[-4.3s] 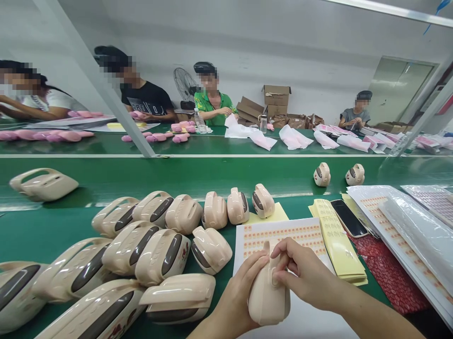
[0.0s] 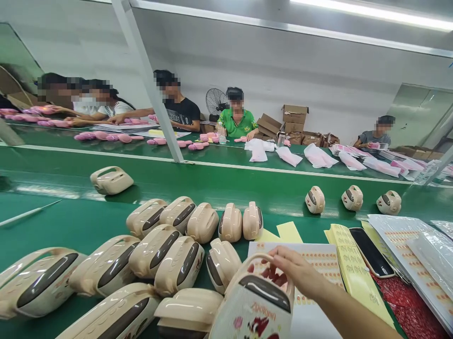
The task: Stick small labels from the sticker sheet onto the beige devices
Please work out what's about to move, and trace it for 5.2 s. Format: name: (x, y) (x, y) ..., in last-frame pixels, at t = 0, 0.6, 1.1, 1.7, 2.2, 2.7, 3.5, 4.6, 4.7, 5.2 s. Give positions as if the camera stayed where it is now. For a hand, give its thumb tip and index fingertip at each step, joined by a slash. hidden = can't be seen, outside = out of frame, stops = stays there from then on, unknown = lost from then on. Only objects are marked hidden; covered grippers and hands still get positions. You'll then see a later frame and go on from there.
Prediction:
beige device with handle: (255, 306) (242, 297) (229, 288) (246, 283) (248, 284) (249, 283) (255, 289) stops
right hand: (272, 250)/(265, 258) (262, 251)/(257, 256) (277, 241)/(276, 249) (273, 278)/(276, 281) (275, 280)/(279, 285) (272, 276)/(274, 282) (268, 281)/(273, 288) stops

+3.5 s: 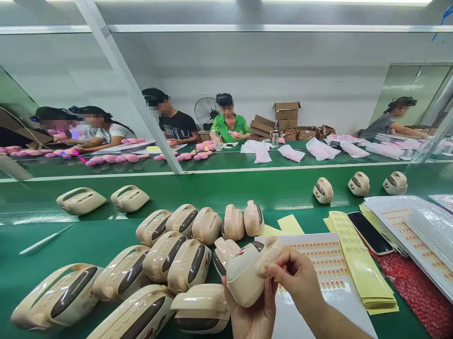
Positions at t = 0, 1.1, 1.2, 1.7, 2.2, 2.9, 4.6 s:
beige device with handle: (251, 272) (250, 273) (250, 274) (250, 274) (269, 285) (277, 292) (304, 186)
left hand: (228, 279)/(261, 258) (229, 281)/(259, 256) (229, 280)/(259, 256) (227, 283)/(259, 258) (271, 330)/(258, 258) (284, 314)/(269, 260) unknown
right hand: (266, 267)/(272, 272) (265, 266)/(271, 271) (264, 267)/(270, 271) (265, 266)/(272, 272) (294, 249)/(296, 235) (287, 283)/(286, 264) (302, 178)/(303, 175)

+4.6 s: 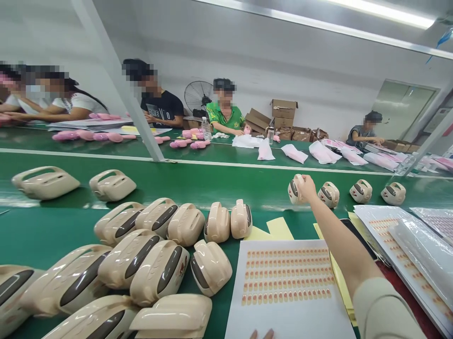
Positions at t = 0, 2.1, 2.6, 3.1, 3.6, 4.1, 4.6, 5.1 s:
beige device with handle: (297, 189) (313, 196) stops
white sheet of orange stickers: hidden (282, 307) (287, 303) (292, 299) (276, 304) (273, 305) (280, 302) (284, 293)
right hand: (296, 181)/(297, 177) outside/(302, 293) unknown

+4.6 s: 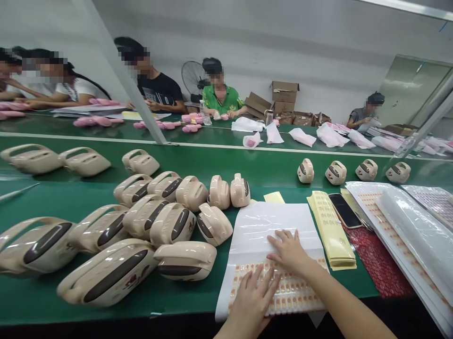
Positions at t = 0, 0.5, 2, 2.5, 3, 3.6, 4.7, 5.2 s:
beige device with handle: (240, 191) (238, 191) (240, 203) stops
beige device with handle: (185, 260) (185, 260) hidden hidden (268, 265) (250, 267) stops
white sheet of orange stickers: (273, 256) (278, 252) (270, 266) (278, 268) stops
left hand: (257, 309)/(279, 274) (270, 292)/(281, 272) unknown
right hand: (266, 257)/(265, 238) (235, 188)/(238, 188) (325, 303)/(315, 293) (305, 289)/(311, 242) unknown

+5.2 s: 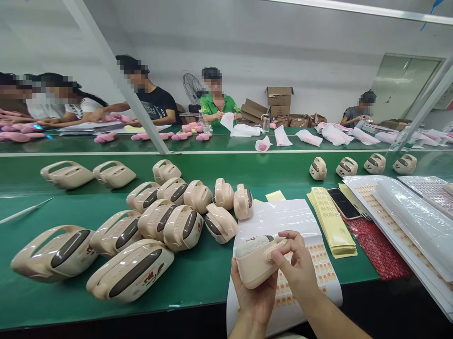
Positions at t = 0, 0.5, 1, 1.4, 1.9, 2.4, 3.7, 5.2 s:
beige device with handle: (256, 261) (256, 260) (256, 263) (255, 267) (255, 269) (259, 274) (260, 277) (271, 280)
left hand: (240, 257)/(249, 242) (238, 257)/(246, 242) (243, 258)/(250, 242) (240, 265)/(249, 249) (242, 262)/(255, 250) (246, 265)/(257, 258) (257, 299)/(241, 246) (275, 315)/(270, 260)
right hand: (272, 253)/(276, 261) (274, 252)/(278, 260) (272, 255)/(276, 236) (314, 268)/(310, 251) (324, 282)/(324, 282) (281, 269)/(269, 260) (293, 245)/(291, 246) (271, 287)/(284, 233)

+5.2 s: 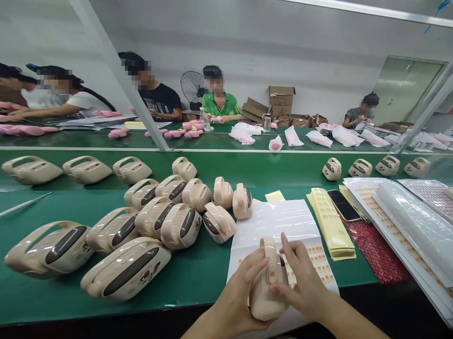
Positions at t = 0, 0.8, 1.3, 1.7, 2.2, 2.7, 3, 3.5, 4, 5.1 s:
beige device with handle: (268, 282) (283, 184) (287, 166) (296, 172) stops
beige device with handle: (219, 221) (219, 221) (219, 221) (216, 223) (248, 261) (249, 260) (261, 263) (261, 261) (261, 263) (280, 292)
left hand: (272, 318)/(268, 262) (252, 277)/(251, 252) (257, 273)/(253, 252) (239, 267)/(235, 247) (227, 268)/(237, 246) (221, 263)/(242, 239) (234, 268)/(256, 245) (243, 268)/(259, 241) (238, 268)/(258, 242) (282, 325)/(279, 270)
right hand: (269, 290)/(283, 235) (288, 176)/(288, 180) (276, 164)/(278, 164) (227, 214)/(223, 214) (299, 255)/(293, 244) (317, 286)/(321, 292) (286, 257)/(287, 266) (277, 255)/(278, 265) (275, 256)/(284, 238) (285, 272)/(288, 275)

